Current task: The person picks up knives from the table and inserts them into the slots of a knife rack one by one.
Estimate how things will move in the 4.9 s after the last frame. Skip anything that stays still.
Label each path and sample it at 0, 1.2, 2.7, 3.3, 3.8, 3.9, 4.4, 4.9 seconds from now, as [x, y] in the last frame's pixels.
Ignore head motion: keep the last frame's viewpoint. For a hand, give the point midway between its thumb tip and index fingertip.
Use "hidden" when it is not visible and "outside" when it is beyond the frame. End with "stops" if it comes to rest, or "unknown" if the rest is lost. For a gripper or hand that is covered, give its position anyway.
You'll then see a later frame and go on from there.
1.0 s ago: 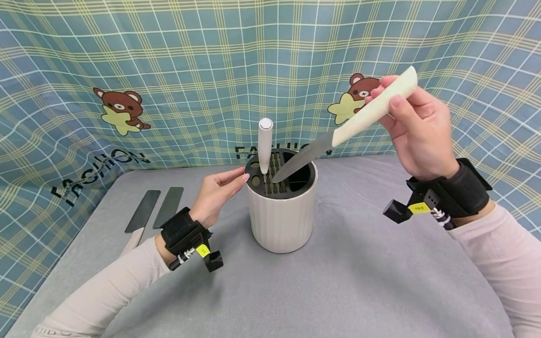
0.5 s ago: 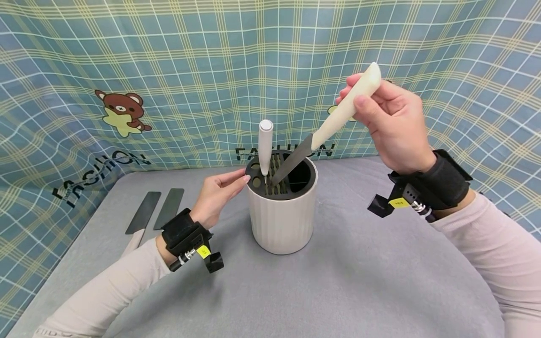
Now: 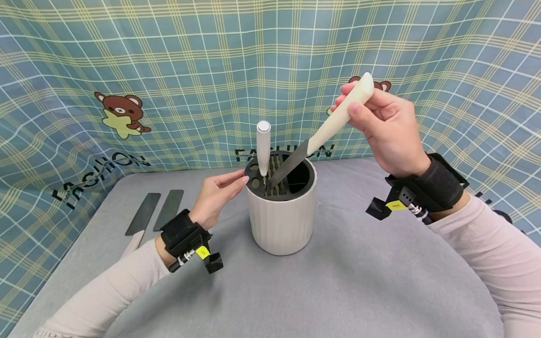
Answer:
cream-handled knife: [319, 138] [293, 162] [277, 168] [272, 167] stops
right hand: [347, 97] [308, 139] [279, 147] [287, 140] [311, 147] [313, 151] [312, 164] [312, 164]

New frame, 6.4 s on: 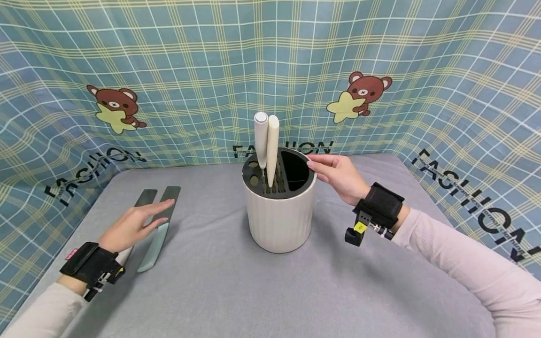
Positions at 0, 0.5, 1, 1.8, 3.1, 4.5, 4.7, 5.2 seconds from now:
light blue-handled knife: [161, 228] [161, 228] [164, 221] [161, 225] hidden [169, 209] [174, 211] [187, 206]
left hand: [168, 212] [159, 228] [159, 242] [159, 247] [167, 222] [173, 188] [179, 188] [189, 186]
right hand: [311, 161] [311, 161] [311, 161] [311, 161] [311, 162] [311, 162] [311, 160] [322, 124]

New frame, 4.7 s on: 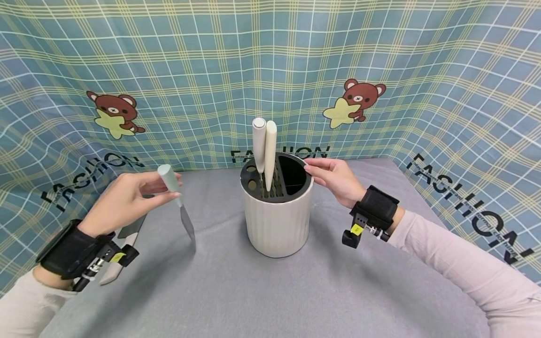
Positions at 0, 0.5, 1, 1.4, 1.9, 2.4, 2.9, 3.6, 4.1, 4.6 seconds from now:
light blue-handled knife: [180, 204] [191, 201] [210, 199] [219, 197] [234, 193] [242, 191] [248, 182] [251, 184] [265, 190] [272, 186]
left hand: [177, 191] [188, 190] [209, 184] [219, 182] [235, 179] [244, 177] [252, 180] [255, 176] [231, 148] [235, 167]
right hand: [308, 164] [318, 129] [287, 143] [272, 151] [261, 163] [248, 180] [245, 193] [248, 195] [258, 191] [269, 179]

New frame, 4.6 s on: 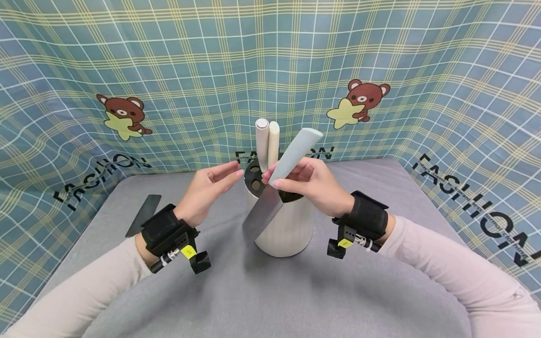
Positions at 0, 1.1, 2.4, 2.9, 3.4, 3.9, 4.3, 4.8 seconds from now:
light blue-handled knife: [275, 185] [311, 164] [360, 139] [355, 137] [345, 134] [339, 132] [327, 124] [321, 120]
left hand: [239, 167] [245, 176] stops
right hand: [272, 179] [314, 152] [368, 128] [362, 124] [352, 123] [344, 119] [330, 112] [320, 108]

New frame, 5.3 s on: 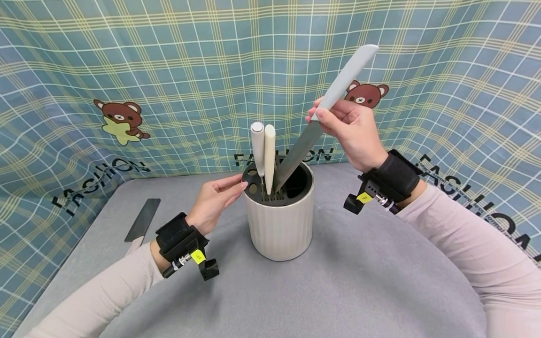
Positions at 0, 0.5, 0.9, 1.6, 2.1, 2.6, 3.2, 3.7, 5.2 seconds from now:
light blue-handled knife: [317, 121] [316, 121] [293, 146] [287, 153] [285, 154] [281, 160] [280, 165] [278, 169] [277, 176]
right hand: [317, 110] [316, 111] [293, 136] [288, 143] [284, 147] [280, 159] [276, 166] [272, 170] [310, 163]

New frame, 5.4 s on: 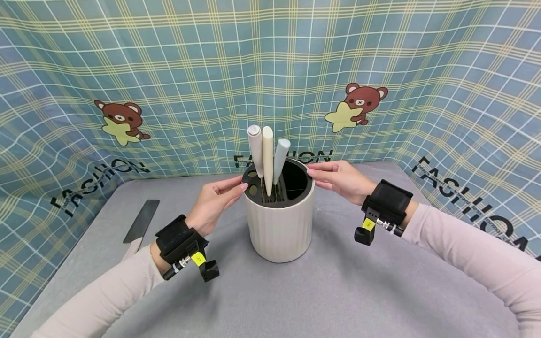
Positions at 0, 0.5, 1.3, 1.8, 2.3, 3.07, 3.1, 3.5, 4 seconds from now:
pale pink-handled knife with dark blade: [134, 239] [134, 239] [134, 239] [134, 239] [134, 239] [135, 240] [134, 240] [134, 242] [145, 230]
left hand: [244, 181] [243, 181] [175, 180] [143, 219] [130, 260] [128, 268] [129, 267] [137, 262] [143, 240]

